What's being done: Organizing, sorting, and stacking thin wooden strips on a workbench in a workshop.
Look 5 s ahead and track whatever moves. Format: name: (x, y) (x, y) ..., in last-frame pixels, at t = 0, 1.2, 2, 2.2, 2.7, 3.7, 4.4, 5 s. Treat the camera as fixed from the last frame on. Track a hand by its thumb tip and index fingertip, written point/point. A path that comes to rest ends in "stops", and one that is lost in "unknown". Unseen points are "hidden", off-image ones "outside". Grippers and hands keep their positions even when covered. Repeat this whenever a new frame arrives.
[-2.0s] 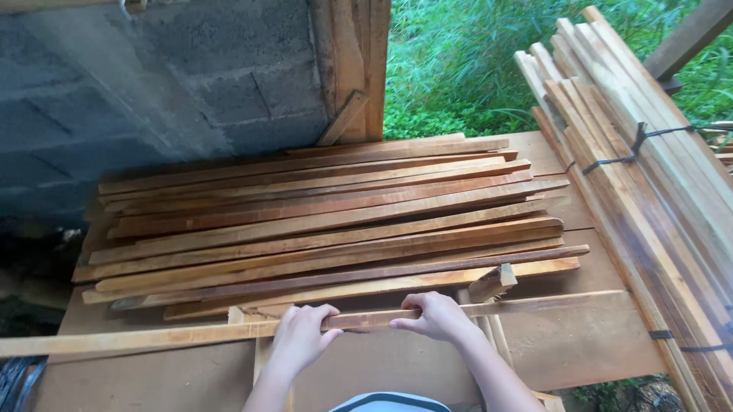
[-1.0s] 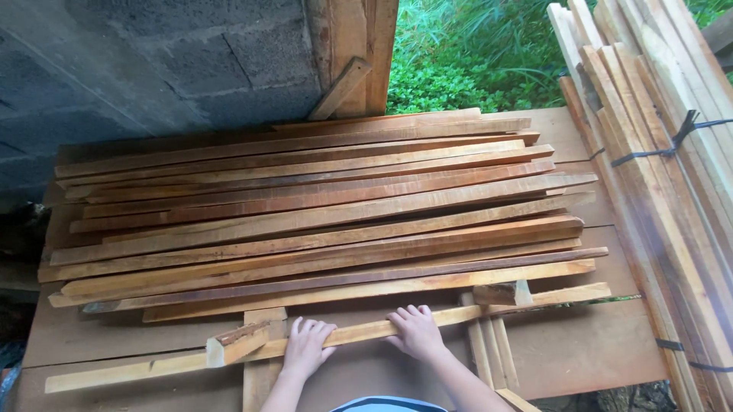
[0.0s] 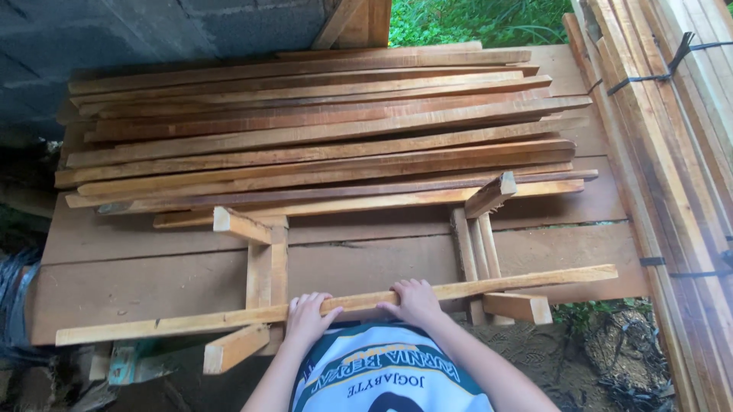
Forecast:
shorter golden wooden strip: (373, 201) (373, 201) (373, 201) (373, 201) (373, 201) (366, 198) (351, 183) (358, 264)
left hand: (339, 307)/(330, 299) (345, 310)/(334, 302) (345, 311)/(333, 304) (345, 311)/(333, 304) (347, 309)/(333, 306) (309, 222)/(307, 183) (286, 218)/(292, 194) (331, 278)/(321, 263)
right hand: (377, 305)/(394, 292) (379, 307)/(397, 299) (379, 311)/(399, 303) (378, 313)/(399, 304) (375, 310)/(398, 303) (385, 204)/(369, 183) (403, 195)/(390, 182) (374, 274)/(376, 257)

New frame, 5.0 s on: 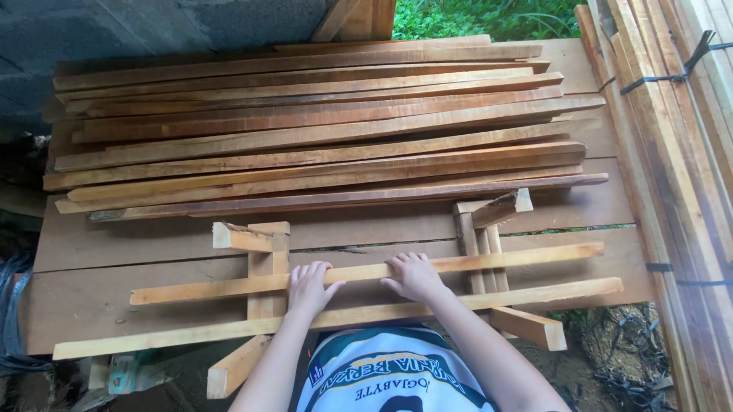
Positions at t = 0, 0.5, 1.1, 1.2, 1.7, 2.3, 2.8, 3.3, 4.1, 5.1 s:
shorter golden wooden strip: (369, 272) (374, 295) (376, 292) (376, 292) (381, 290) stops
reddish pointed wooden strip: (353, 197) (353, 197) (353, 197) (353, 197) (353, 197) (353, 197) (353, 197) (353, 197) (359, 195) (370, 219)
left hand: (341, 284)/(330, 269) (347, 317)/(333, 296) (346, 316)/(330, 292) (347, 314)/(330, 293) (349, 313)/(330, 293) (349, 319)/(330, 302) (350, 317)/(333, 303) (348, 322)/(329, 305) (317, 216)/(311, 194) (304, 245)/(308, 219)
right hand: (386, 282)/(387, 263) (381, 299)/(397, 291) (386, 300)/(392, 281) (385, 302)/(392, 283) (378, 295)/(397, 289) (377, 308)/(400, 298) (379, 308)/(404, 294) (378, 310)/(404, 296) (399, 208)/(400, 187) (426, 223)/(436, 205)

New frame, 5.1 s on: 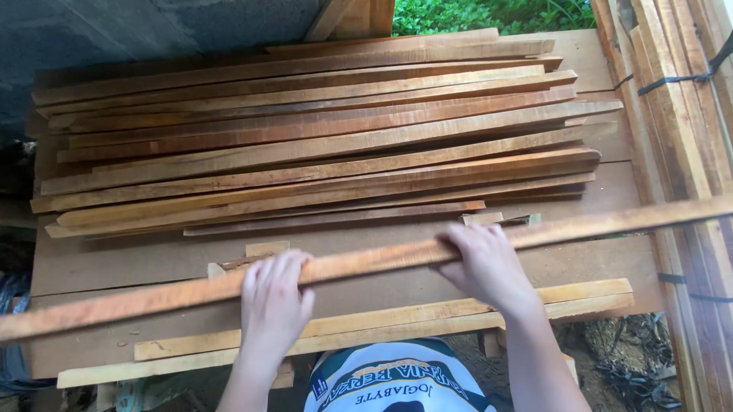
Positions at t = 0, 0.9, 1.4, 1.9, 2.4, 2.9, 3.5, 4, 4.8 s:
reddish pointed wooden strip: (372, 261) (377, 288) (379, 299) (376, 278) (374, 264) stops
orange-brown wooden strip: (332, 188) (332, 188) (332, 188) (332, 188) (332, 188) (336, 186) (336, 203) (361, 274) (367, 298)
left hand: (303, 287)/(307, 259) (346, 300)/(335, 279) (350, 323)/(336, 292) (344, 291)/(334, 271) (340, 242)/(323, 219) (323, 214)/(316, 185) (312, 218)/(313, 197) (326, 293)/(326, 267) (351, 310)/(345, 293)
right hand: (431, 263)/(441, 244) (407, 287)/(415, 277) (399, 306)/(414, 295) (397, 287)/(410, 272) (392, 230)/(403, 200) (395, 193)/(403, 175) (405, 211)/(407, 186) (428, 276)/(440, 251) (414, 296)/(421, 281)

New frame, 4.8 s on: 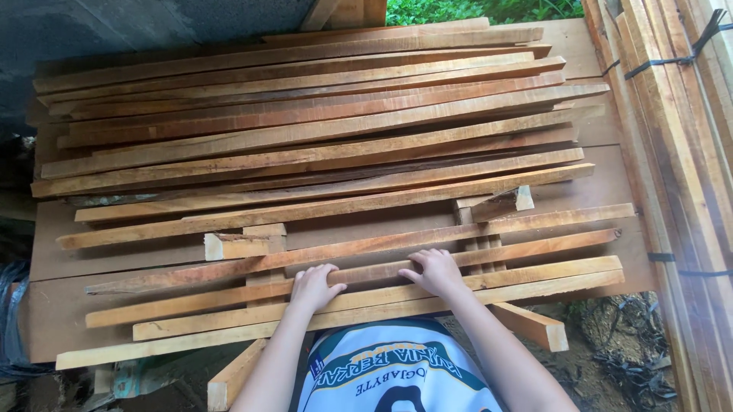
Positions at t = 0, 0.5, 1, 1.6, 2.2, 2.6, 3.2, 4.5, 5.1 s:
reddish pointed wooden strip: (364, 246) (364, 246) (364, 246) (364, 246) (364, 246) (364, 246) (372, 263) (378, 268) (378, 271)
left hand: (342, 288)/(336, 273) (348, 306)/(335, 280) (348, 306)/(337, 283) (346, 300)/(337, 281) (355, 304)/(336, 290) (354, 303)/(339, 280) (355, 307)/(340, 257) (355, 300)/(342, 263) (355, 303)/(338, 272)
right hand: (403, 273)/(410, 259) (392, 284)/(410, 275) (390, 290)/(411, 276) (391, 280)/(407, 272) (382, 290)/(406, 280) (383, 282)/(395, 268) (379, 262)/(393, 255) (375, 272)/(386, 258) (369, 271)/(392, 265)

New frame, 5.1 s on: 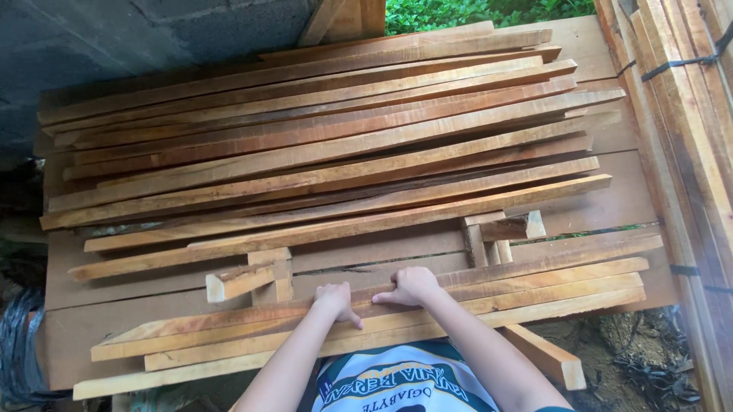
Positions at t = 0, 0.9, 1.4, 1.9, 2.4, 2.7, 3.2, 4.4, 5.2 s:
long tan wooden strip: (340, 149) (333, 144) (340, 204) (350, 214) (356, 278) (375, 302) (379, 339) (383, 346) (381, 352)
left hand: (362, 330)/(343, 296) (320, 175)/(300, 146) (321, 224)/(313, 202) (312, 229)/(310, 209) (318, 302)/(308, 280) (324, 323)/(315, 303) (355, 355)/(350, 334) (362, 357)/(358, 338) (366, 365)/(366, 346)
right hand: (374, 300)/(397, 290) (372, 160)/(379, 126) (394, 209)/(395, 190) (410, 221)/(408, 198) (425, 262)/(416, 242) (436, 291)/(428, 273) (425, 344)/(428, 318) (437, 354)/(441, 331) (428, 356)/(426, 336)

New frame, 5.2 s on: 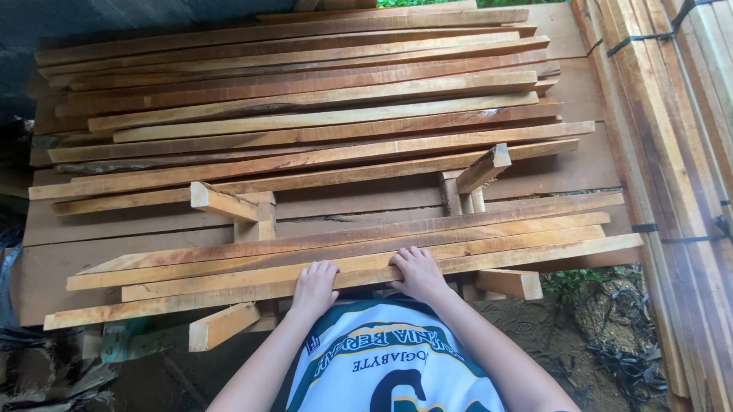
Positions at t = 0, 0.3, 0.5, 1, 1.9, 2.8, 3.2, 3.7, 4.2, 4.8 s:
long amber wooden strip: (316, 158) (316, 158) (316, 158) (316, 158) (316, 158) (316, 158) (316, 158) (316, 158) (317, 151) (318, 114)
left hand: (335, 293)/(336, 274) (337, 293)/(336, 275) (342, 293)/(339, 273) (342, 288)/(341, 272) (344, 285)/(342, 276) (343, 284)/(343, 265) (339, 286)/(339, 271) (351, 256)/(350, 249) (310, 170)/(305, 150) (296, 136)/(289, 117)
right hand: (395, 284)/(394, 264) (394, 285)/(395, 266) (387, 286)/(392, 264) (392, 282)/(396, 262) (384, 280)/(391, 265) (363, 254)/(368, 230) (350, 222)/(360, 210) (349, 208)/(356, 203) (361, 160)/(364, 139) (385, 126)/(382, 96)

